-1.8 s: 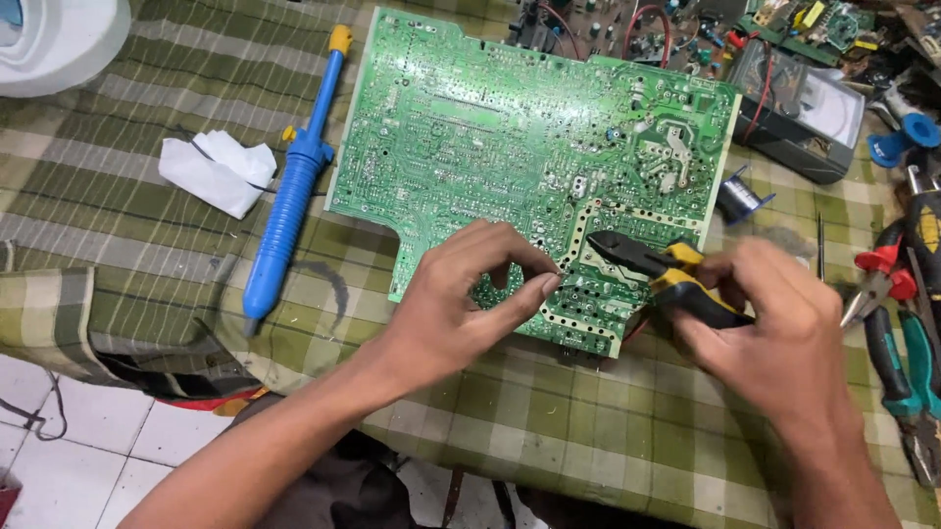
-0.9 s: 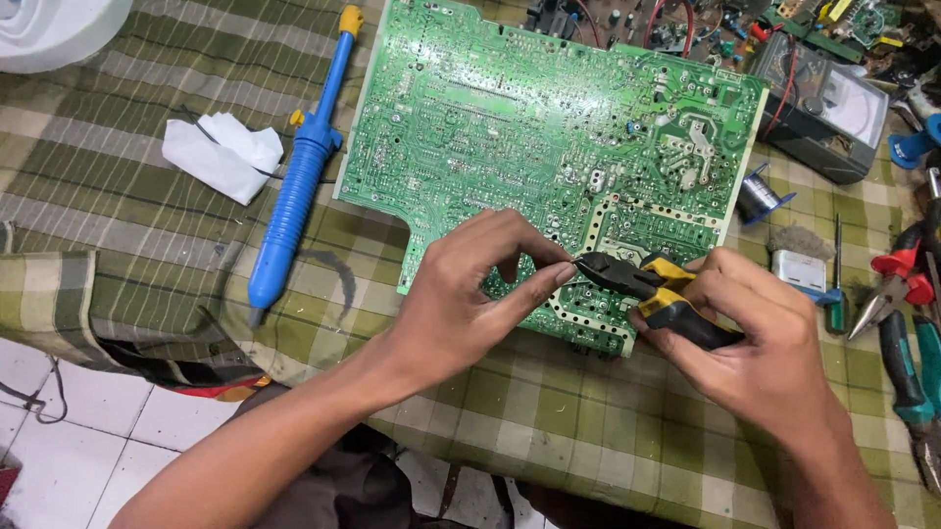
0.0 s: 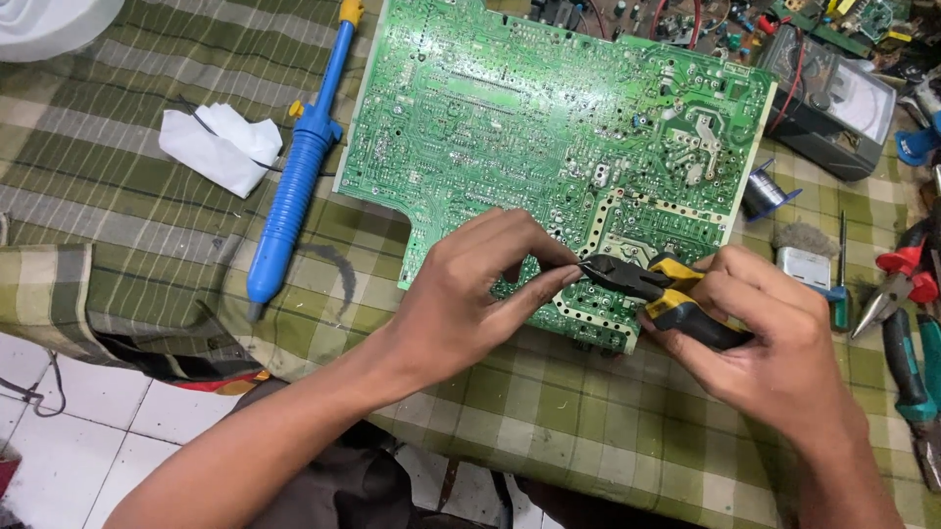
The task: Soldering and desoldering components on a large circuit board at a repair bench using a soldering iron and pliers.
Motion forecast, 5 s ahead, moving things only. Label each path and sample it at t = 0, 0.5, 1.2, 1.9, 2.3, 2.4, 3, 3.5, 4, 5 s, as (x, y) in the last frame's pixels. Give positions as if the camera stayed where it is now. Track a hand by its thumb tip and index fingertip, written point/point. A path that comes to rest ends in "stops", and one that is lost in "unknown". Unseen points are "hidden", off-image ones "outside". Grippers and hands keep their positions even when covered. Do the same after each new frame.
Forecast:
yellow and black cutting pliers: (656, 288) (660, 294) (655, 291) (653, 287) (650, 288) (651, 286) (667, 287) (659, 305) (647, 319) (647, 306)
left hand: (578, 282)/(569, 268) (578, 279)/(572, 265) (576, 281)/(570, 264) (576, 278)/(570, 261) (567, 272)/(568, 265) (565, 269)/(566, 268) (568, 270)/(575, 273) (577, 285)/(568, 293) (572, 280)/(564, 287) (569, 284)/(555, 299)
right hand: (652, 320)/(701, 324) (677, 326)/(702, 318) (657, 322)/(703, 326) (648, 323)/(685, 317) (652, 323)/(692, 321) (660, 316)/(700, 319) (671, 300)/(729, 330) (656, 344)/(702, 344) (650, 357)/(665, 381) (656, 339)/(680, 338)

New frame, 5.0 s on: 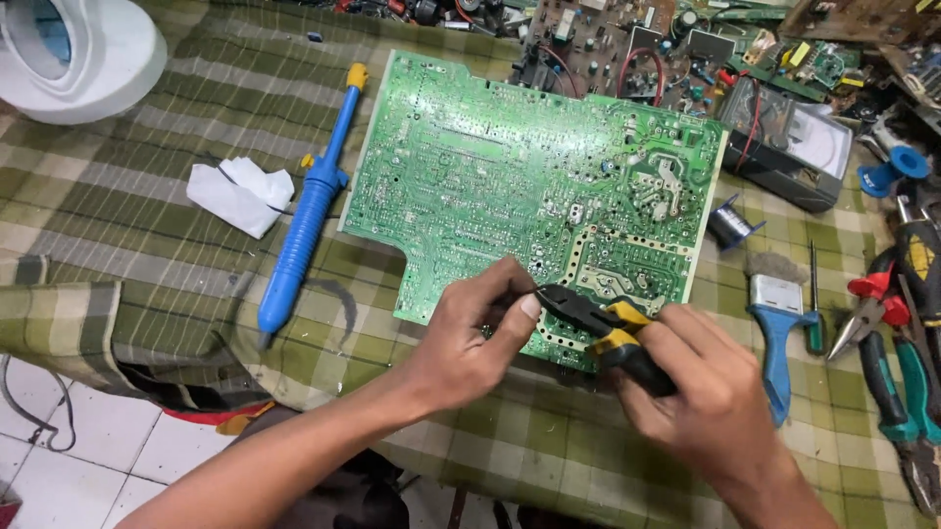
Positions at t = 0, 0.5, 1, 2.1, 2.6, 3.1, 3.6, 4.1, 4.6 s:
yellow and black cutting pliers: (607, 326) (587, 342) (588, 358) (862, 248) (754, 259) (714, 277) stops
left hand: (534, 306)/(527, 322) (529, 301)/(516, 325) (530, 301)/(522, 321) (572, 363)/(566, 373) (569, 356)/(562, 350) (585, 375)/(568, 361) (590, 384)/(580, 363) (590, 376)/(577, 364) (587, 368)/(576, 353)
right hand: (624, 358)/(644, 356) (581, 378)/(625, 396) (590, 379)/(586, 397) (823, 253)/(852, 271) (743, 284)/(780, 261) (589, 380)/(588, 366) (609, 375)/(612, 371) (603, 376)/(610, 379) (609, 365)/(612, 361)

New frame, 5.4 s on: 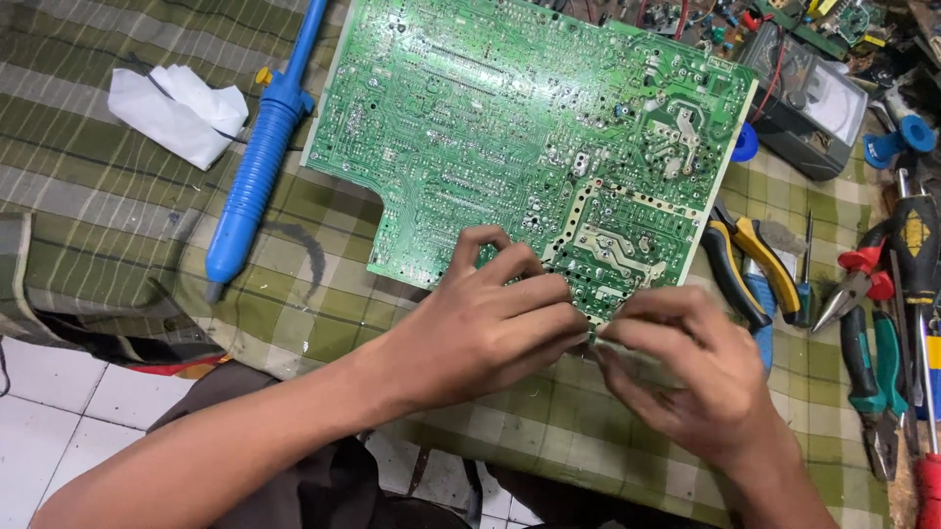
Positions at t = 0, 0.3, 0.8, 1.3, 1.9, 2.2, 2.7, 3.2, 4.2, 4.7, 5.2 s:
left hand: (585, 337)/(570, 325) (586, 343)/(576, 328) (588, 339)/(579, 329) (589, 346)/(580, 333) (583, 344)/(574, 324) (584, 349)/(577, 327) (584, 350)/(584, 330) (577, 347)/(578, 322) (571, 317)/(569, 292) (565, 314)/(563, 284) (558, 301)/(558, 278)
right hand: (602, 349)/(616, 325) (606, 338)/(618, 326) (609, 353)/(623, 324) (610, 348)/(623, 331) (608, 353)/(619, 329) (624, 338)/(630, 323) (614, 345)/(618, 333) (603, 349)/(611, 319) (735, 241)/(756, 192) (714, 210)/(724, 190) (715, 194)/(744, 151)

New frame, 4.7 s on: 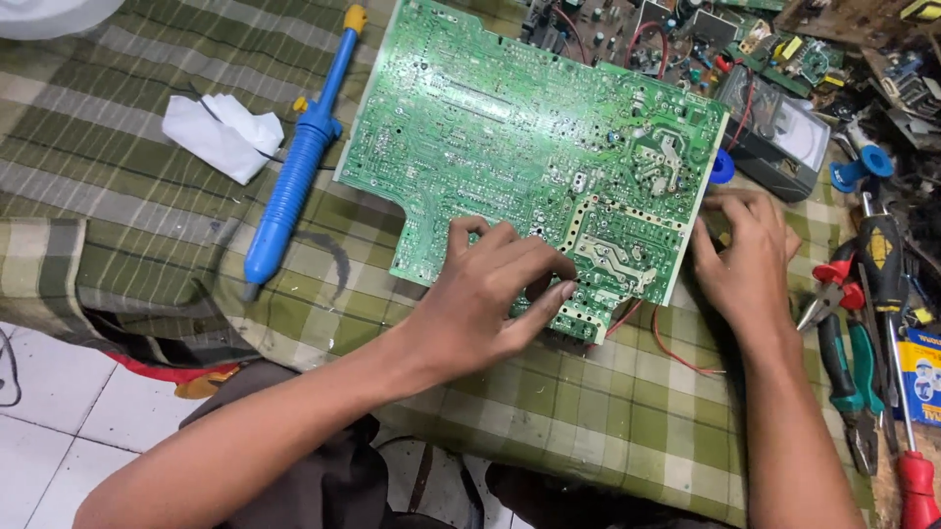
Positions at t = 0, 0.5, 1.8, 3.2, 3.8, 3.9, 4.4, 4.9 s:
dark blue solder wire spool: (720, 168) (721, 158) (628, 281) (667, 250) (643, 263) (634, 272) (558, 372) (547, 351)
left hand: (572, 300)/(570, 277) (566, 289)/(565, 273) (587, 325)/(582, 291) (573, 303)/(559, 296) (578, 317)/(568, 299) (585, 320)/(574, 305) (552, 265)/(552, 272) (556, 265)/(553, 263)
right hand: (696, 223)/(704, 206) (697, 211)/(720, 174) (662, 269)/(654, 251) (656, 263)/(695, 240) (625, 289)/(623, 262) (606, 298)/(613, 275) (548, 351)/(554, 340) (545, 340)/(552, 328)

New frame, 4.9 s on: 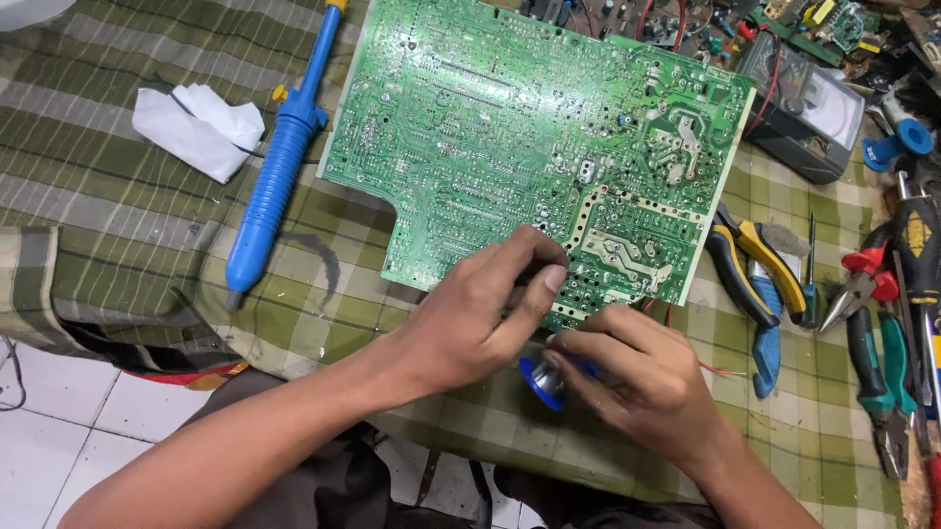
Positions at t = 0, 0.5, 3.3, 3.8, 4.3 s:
orange-handled soldering iron: hidden hidden hidden (920, 460) (760, 502)
left hand: (560, 280)/(558, 274) (567, 292)/(565, 284) (488, 363)/(526, 360) (491, 377)/(530, 344) (496, 381)/(536, 341)
right hand: (549, 359)/(558, 345) (524, 406)/(531, 393) unknown

